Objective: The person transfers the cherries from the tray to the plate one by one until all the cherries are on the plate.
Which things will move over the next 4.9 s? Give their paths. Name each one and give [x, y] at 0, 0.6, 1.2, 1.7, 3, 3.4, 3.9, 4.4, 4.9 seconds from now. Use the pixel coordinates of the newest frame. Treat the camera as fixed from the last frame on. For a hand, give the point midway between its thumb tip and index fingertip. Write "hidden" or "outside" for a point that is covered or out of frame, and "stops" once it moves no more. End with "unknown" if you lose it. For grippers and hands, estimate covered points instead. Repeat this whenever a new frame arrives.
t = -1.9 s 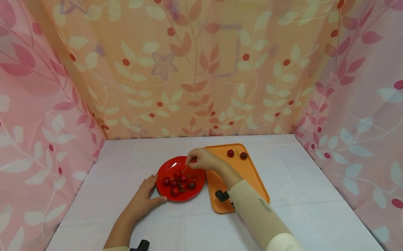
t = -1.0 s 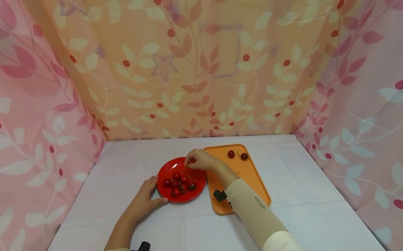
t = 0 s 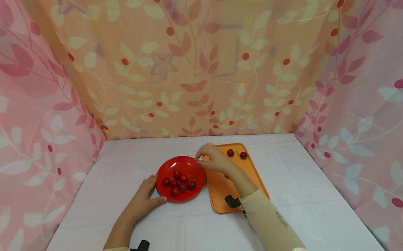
red cherry: [227, 176] [227, 176] [227, 176] [227, 176] [229, 173] [229, 173] [227, 172] [223, 168] [214, 163]
right hand: [195, 162] [213, 165] [231, 163] [237, 166] [236, 173] [236, 173] [235, 170] [230, 165] [220, 158]

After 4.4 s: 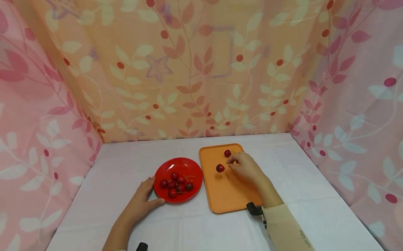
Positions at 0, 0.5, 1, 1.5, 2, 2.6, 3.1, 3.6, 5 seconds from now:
red cherry: [220, 168] [210, 163] [195, 162] [184, 163] [173, 166] [169, 172] stops
right hand: [227, 165] [217, 159] [202, 157] [190, 156] [178, 160] [173, 165] [172, 168] [173, 169] [183, 161]

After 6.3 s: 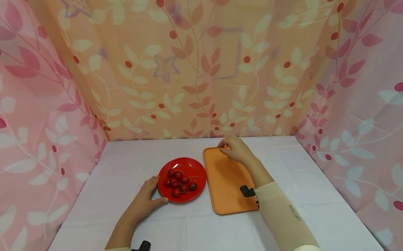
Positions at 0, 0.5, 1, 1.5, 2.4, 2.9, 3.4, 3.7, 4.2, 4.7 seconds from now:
red cherry: [231, 155] [231, 155] [231, 155] [231, 155] [230, 154] [222, 152] [210, 153] [204, 154] [194, 161] [188, 168]
right hand: [218, 149] [230, 147] [236, 150] [237, 152] [236, 153] [228, 151] [216, 152] [210, 153] [200, 159] [193, 165]

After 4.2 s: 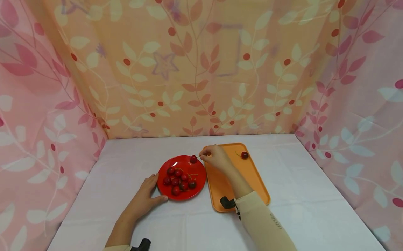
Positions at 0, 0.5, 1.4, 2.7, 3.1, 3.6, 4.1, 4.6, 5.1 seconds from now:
red cherry: [193, 160] [187, 166] [186, 170] stops
right hand: [199, 157] [193, 164] [191, 169] [203, 161] [211, 156] [224, 150] [234, 151] [237, 154] [238, 157]

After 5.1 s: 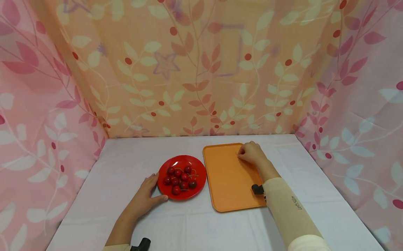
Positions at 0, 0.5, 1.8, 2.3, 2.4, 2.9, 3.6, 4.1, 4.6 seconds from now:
red cherry: hidden [242, 151] [223, 152] [213, 151] [211, 151] [200, 152] [187, 157] [183, 162] [181, 165]
right hand: [238, 157] [238, 154] [224, 148] [214, 146] [212, 146] [201, 147] [187, 152] [182, 157] [181, 160]

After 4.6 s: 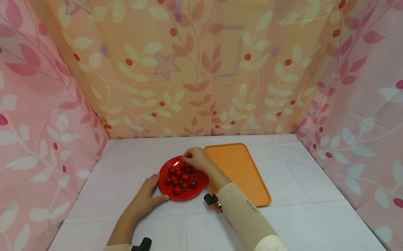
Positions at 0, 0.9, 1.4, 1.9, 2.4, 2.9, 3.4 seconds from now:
right hand: [182, 160] [184, 161] [186, 158] [190, 160] [196, 162] [202, 169] [209, 172]

